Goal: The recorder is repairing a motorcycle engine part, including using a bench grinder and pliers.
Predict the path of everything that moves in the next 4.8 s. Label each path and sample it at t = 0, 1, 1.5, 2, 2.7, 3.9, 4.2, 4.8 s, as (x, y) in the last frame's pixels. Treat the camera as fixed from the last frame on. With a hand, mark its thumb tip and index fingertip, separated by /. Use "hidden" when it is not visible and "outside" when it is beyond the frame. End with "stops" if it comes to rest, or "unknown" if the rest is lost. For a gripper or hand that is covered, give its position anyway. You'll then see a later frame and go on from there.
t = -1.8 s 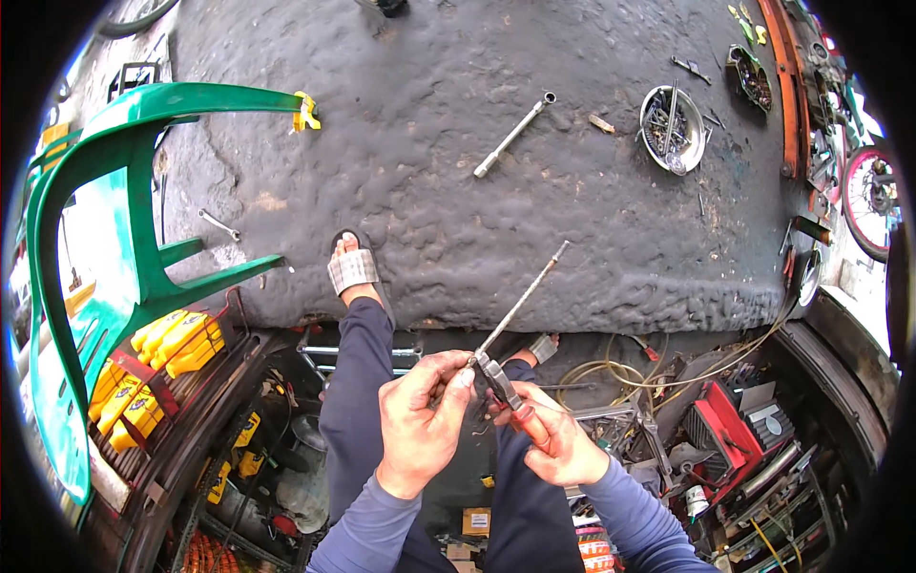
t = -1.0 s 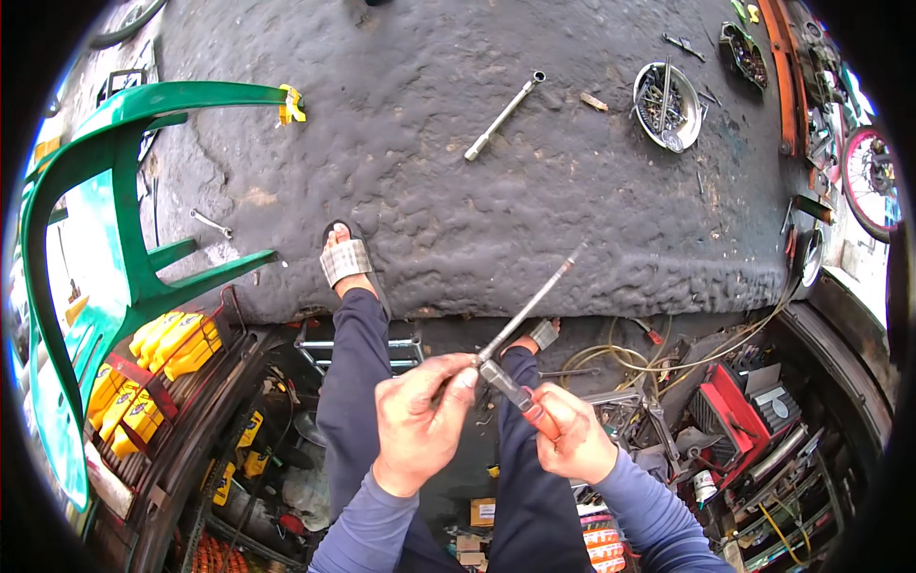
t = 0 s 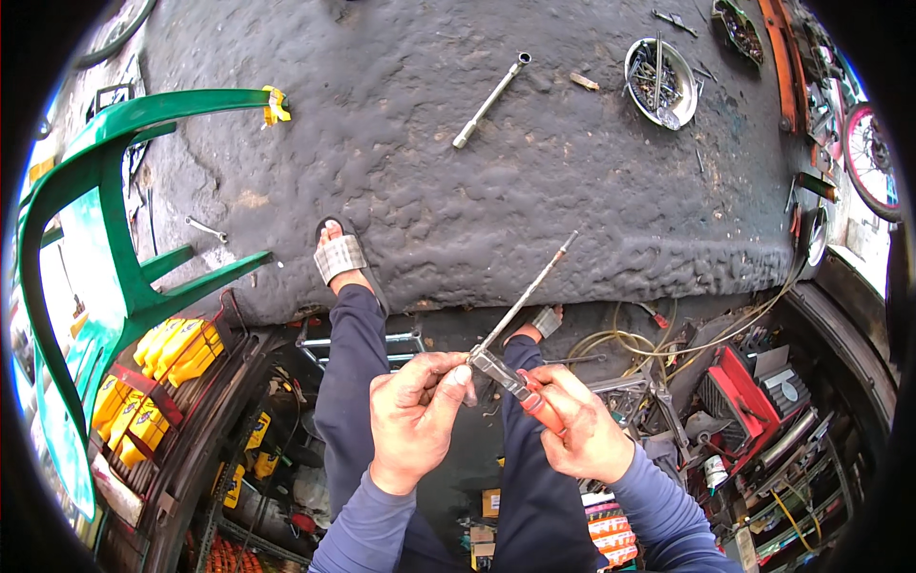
long thin metal rod: (524, 297) (535, 304) (538, 310) (586, 330) (662, 500) (803, 272) (788, 299) (731, 347)
red-handled pliers: (522, 391) (526, 396) (532, 397) (574, 423) (582, 440) (778, 162) stops
dark grey cloth rag: (660, 456) (660, 456) (660, 456) (660, 456) (660, 456) (660, 456) (660, 456) (638, 467)
left hand: (465, 370)/(472, 360) (469, 374)/(475, 363) (477, 377)/(481, 369) (543, 389)/(544, 366) (652, 548)/(642, 537) (813, 263)/(810, 262) (797, 282)/(796, 283) (746, 324)/(746, 325)
right hand: (555, 423)/(526, 394) (554, 422)/(534, 396) (550, 413)/(540, 394) (558, 470)/(557, 455) (561, 471)/(564, 458) (783, 269)/(775, 265) (757, 345)/(750, 332) (656, 487)/(635, 501)

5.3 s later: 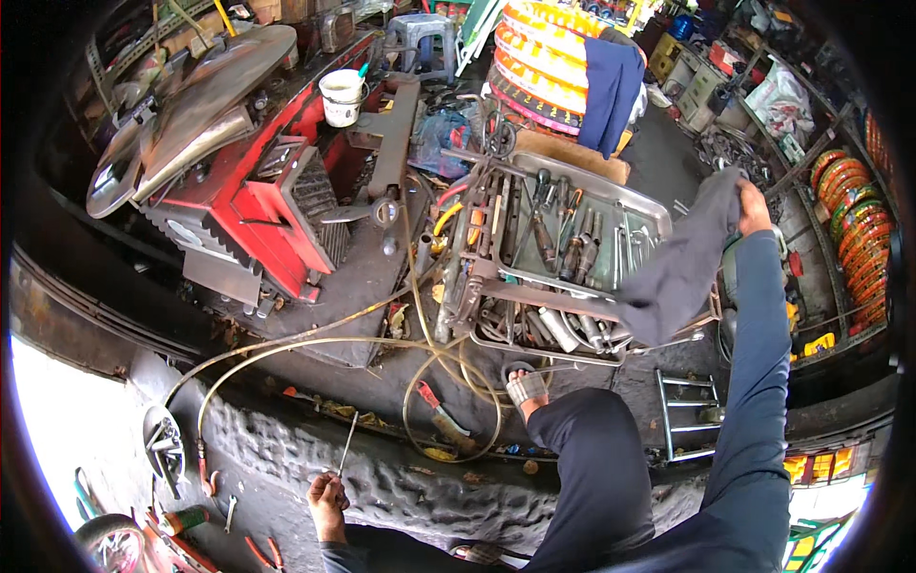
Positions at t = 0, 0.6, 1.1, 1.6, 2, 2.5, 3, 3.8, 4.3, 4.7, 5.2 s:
long thin metal rod: (348, 444) (340, 465) (343, 465) (292, 485) (262, 564) outside outside (327, 572) (324, 550) (328, 565) (327, 568)
dark grey cloth rag: (684, 265) (658, 286) (688, 272) hidden hidden hidden hidden hidden hidden hidden hidden
left hand: (333, 480)/(333, 481) (329, 494)/(329, 496) (334, 491)/(336, 494) (310, 512)/(312, 508) outside outside outside outside/(355, 570) (333, 540)/(338, 538) (344, 566)/(346, 560) (341, 570)/(342, 571)
right hand: (730, 177)/(719, 173) (651, 235)/(657, 229) (729, 227)/(727, 223) (491, 355)/(491, 336) (241, 538)/(244, 528) outside outside (300, 571)/(306, 571) outside outside/(185, 568) (297, 555)/(300, 550)

